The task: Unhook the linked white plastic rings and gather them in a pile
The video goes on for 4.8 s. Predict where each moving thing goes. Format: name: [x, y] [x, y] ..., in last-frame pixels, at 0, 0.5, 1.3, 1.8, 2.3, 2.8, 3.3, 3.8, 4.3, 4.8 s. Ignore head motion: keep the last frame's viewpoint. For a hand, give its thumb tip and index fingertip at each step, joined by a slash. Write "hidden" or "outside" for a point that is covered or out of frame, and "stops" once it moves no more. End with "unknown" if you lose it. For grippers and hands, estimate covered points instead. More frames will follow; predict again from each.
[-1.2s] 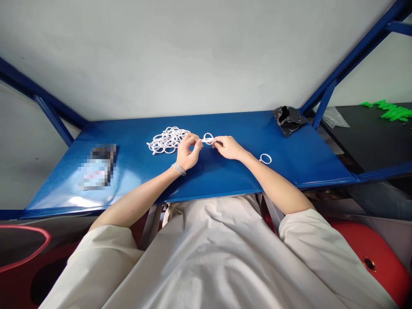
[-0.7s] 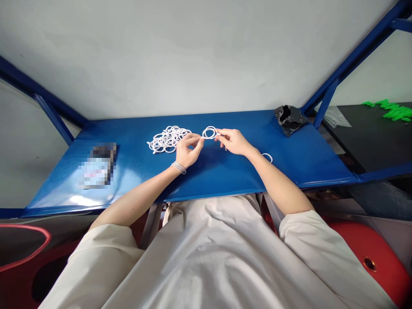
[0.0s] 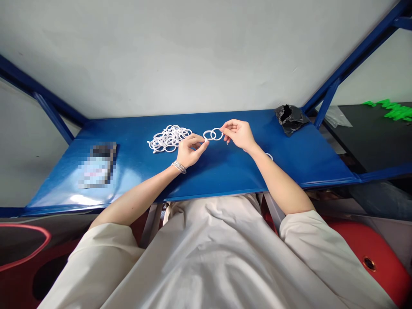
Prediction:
left hand: [209, 141]/[207, 144] [203, 139]/[202, 148] [205, 138]/[201, 136] [202, 131]/[201, 136] [204, 134]/[201, 136] [203, 132]/[200, 137] [204, 135]/[200, 136] [204, 133]/[200, 137] [206, 137]/[201, 137] [206, 137]/[202, 138]

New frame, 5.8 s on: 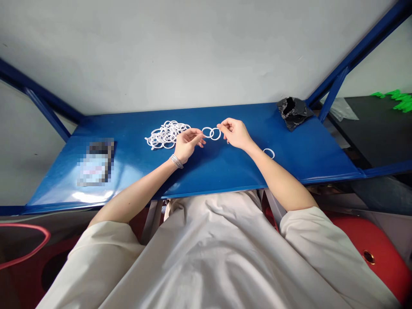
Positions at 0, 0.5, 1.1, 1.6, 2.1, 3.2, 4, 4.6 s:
right hand: [213, 124]/[221, 130] [214, 125]/[218, 126] [214, 124]/[219, 128] [213, 125]/[219, 130] [216, 121]/[228, 134] [215, 122]/[224, 134] [215, 124]/[226, 137] [215, 124]/[222, 135]

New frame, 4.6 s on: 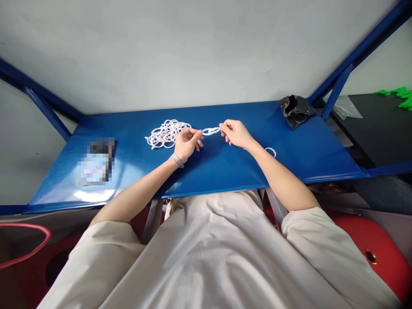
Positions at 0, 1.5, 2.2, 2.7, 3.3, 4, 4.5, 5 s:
white plastic ring: [207, 131] [211, 138] [209, 139] [208, 136] [213, 145] [212, 147] [211, 149] [210, 151]
white plastic ring: [214, 130] [216, 145] [213, 144] [207, 146] [212, 149] [209, 152] stops
white plastic ring: [270, 153] [270, 153] [260, 155] [243, 139] [231, 142] [230, 141] [231, 142] [231, 145]
left hand: [206, 131]/[200, 135] [209, 132]/[204, 135] [209, 134]/[204, 136] [206, 133]/[202, 133] [211, 141]/[208, 140] [213, 149]/[211, 143] [207, 148]/[211, 141] [206, 148]/[212, 143]
right hand: [215, 123]/[223, 134] [266, 146]/[271, 136] [263, 156]/[262, 148] [246, 138]/[243, 136] [231, 142]/[229, 137] stops

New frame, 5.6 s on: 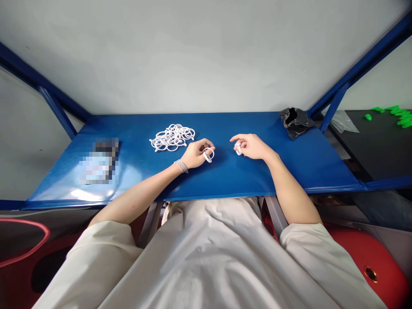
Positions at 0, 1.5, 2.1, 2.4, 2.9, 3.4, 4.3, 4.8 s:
white plastic ring: [209, 153] [208, 146] [210, 145] [210, 141] [203, 136] [206, 147] hidden hidden
white plastic ring: [207, 158] [208, 150] [213, 147] [214, 148] [217, 145] [213, 147] hidden hidden
white plastic ring: [238, 149] hidden [216, 145] [218, 145] [219, 139] [215, 143] hidden hidden
left hand: [214, 149]/[213, 149] [207, 148]/[208, 141] [216, 149]/[213, 139] [214, 147]/[210, 136] [205, 134]/[201, 130] [215, 153]/[210, 145] [193, 139]/[185, 145] [173, 134]/[167, 130]
right hand: [234, 150]/[230, 144] [206, 155]/[207, 143] [216, 143]/[214, 142] [215, 144]/[213, 142] [219, 139]/[216, 138] [212, 140]/[209, 140] [209, 143]/[207, 143] [210, 145]/[208, 146]

